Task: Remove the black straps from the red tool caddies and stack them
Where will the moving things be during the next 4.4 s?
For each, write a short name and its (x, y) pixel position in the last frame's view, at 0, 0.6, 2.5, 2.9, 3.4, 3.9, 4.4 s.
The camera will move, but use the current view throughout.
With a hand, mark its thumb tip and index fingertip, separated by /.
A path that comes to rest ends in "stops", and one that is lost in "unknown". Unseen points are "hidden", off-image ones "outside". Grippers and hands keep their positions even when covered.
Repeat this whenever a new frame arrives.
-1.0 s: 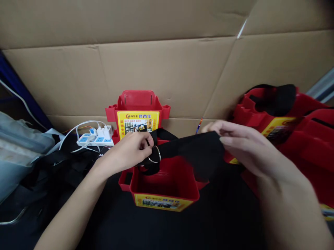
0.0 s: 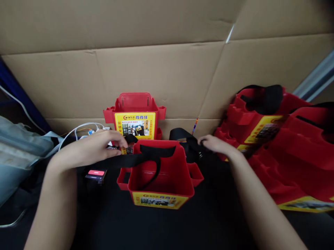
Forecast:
red tool caddy with yellow label: (159, 175) (159, 176) (151, 184) (158, 183) (157, 180) (154, 181) (155, 182)
black strap with metal rings: (149, 156) (147, 160) (162, 180) (139, 170) (158, 167) (142, 160) (162, 174)
left hand: (121, 150)/(125, 149) (133, 151)/(135, 149) (130, 150)/(132, 152) (135, 148)/(137, 153) (131, 155)/(133, 155) (131, 154)/(132, 155) (150, 150)/(152, 149)
right hand: (194, 133)/(191, 129) (156, 159)/(151, 150) (190, 193)/(193, 191) (152, 163)/(137, 153) (151, 180)/(148, 180) (172, 160)/(166, 155) (177, 150)/(168, 147)

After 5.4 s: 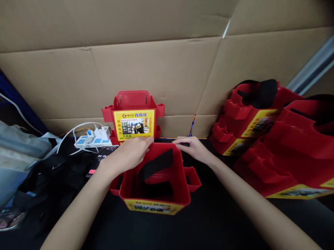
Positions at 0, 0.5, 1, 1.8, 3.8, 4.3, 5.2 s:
red tool caddy with yellow label: (154, 181) (155, 182) (156, 184) (205, 171) (186, 129) stops
black strap with metal rings: (158, 167) (190, 151) (187, 153) (219, 213) hidden (49, 166) hidden
red tool caddy with yellow label: (305, 142) (305, 142) (305, 142) (305, 142) (305, 142) (239, 153) (167, 164)
black strap with metal rings: (316, 111) (316, 111) (316, 111) (316, 111) (316, 111) (316, 111) (170, 154)
left hand: (145, 148)/(149, 150) (145, 148)/(148, 150) (145, 148)/(149, 149) (184, 181)/(180, 170) unknown
right hand: (176, 146)/(172, 143) (208, 154)/(212, 151) (189, 146)/(181, 141) (223, 233)/(209, 214) unknown

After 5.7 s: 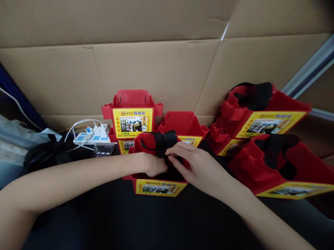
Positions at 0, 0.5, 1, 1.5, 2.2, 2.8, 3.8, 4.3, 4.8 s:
black strap with metal rings: (163, 144) (148, 140) (156, 145) (161, 141) (154, 154) (157, 139) (170, 149) (176, 149) (160, 148)
left hand: (167, 175)/(170, 170) (158, 139)/(154, 137) (141, 124)/(137, 117) (158, 138)/(154, 142) (163, 146)/(166, 141) (139, 129)/(130, 132) (140, 148)/(146, 142) (164, 154)/(161, 157) unknown
right hand: (174, 155)/(167, 154) (157, 139)/(157, 129) (163, 136)/(163, 132) (166, 137)/(160, 123) (166, 140)/(176, 144) unknown

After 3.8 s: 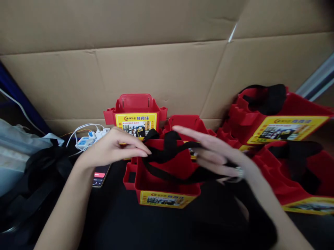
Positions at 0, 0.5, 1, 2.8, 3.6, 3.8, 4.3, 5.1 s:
red tool caddy with yellow label: (164, 177) (164, 177) (164, 177) (162, 198) (157, 189) (157, 192) (160, 187) (158, 190)
black strap with metal rings: (175, 154) (181, 158) (163, 154) (150, 186) (138, 175) (140, 175) (148, 160) (139, 176)
left hand: (144, 158)/(151, 152) (170, 164)/(167, 167) unknown
right hand: (203, 141)/(180, 126) (204, 153)/(187, 134) (205, 179)/(201, 174) (157, 176)/(165, 185) (146, 172)/(155, 180) (139, 155)/(150, 166) (153, 164)/(150, 163) (154, 173)/(142, 159)

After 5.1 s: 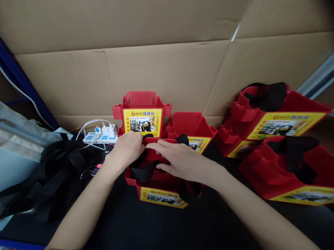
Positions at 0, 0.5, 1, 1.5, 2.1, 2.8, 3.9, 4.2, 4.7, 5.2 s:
red tool caddy with yellow label: (163, 178) (165, 177) (156, 174) (156, 175) (154, 176) (153, 177) (152, 179) (152, 179) (154, 181) (282, 157)
black strap with metal rings: (146, 165) (151, 163) (188, 160) (169, 159) (159, 169) (151, 158) (161, 155) (162, 154) (208, 186) (207, 189)
left hand: (141, 143)/(138, 145) (142, 149)/(140, 148) (131, 147)/(133, 148) (133, 145)/(144, 144) (129, 146)/(141, 144) (129, 145)/(141, 144) (129, 147)/(141, 147) (127, 148)/(140, 150) (134, 160)/(143, 145) (202, 168)/(210, 177)
right hand: (160, 163)/(149, 150) (154, 150)/(146, 153) (177, 156)/(166, 154) (188, 139)/(184, 138) (175, 152)/(170, 151) (176, 153)/(173, 157) (176, 157)/(164, 146) (182, 157)/(171, 149) (207, 196)/(204, 171) unknown

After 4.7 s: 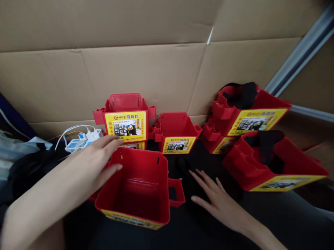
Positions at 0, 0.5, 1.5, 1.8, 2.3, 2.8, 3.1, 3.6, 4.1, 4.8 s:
red tool caddy with yellow label: (137, 189) (246, 158) (185, 112) stops
black strap with metal rings: (196, 184) (194, 187) (191, 193) (197, 185) (140, 202) (68, 195) (19, 190) hidden hidden hidden
red tool caddy with yellow label: (125, 118) (125, 118) (125, 118) (125, 118) (125, 118) (119, 116) (116, 108) (120, 114) (120, 118) (122, 118)
red tool caddy with yellow label: (269, 163) (269, 163) (269, 163) (269, 163) (269, 163) (269, 163) (269, 163) (269, 163) (269, 163) (205, 179)
left hand: (117, 167)/(126, 150) (182, 171)/(191, 180) (182, 121)/(186, 117) (194, 194)/(193, 156) (143, 207)/(144, 186) unknown

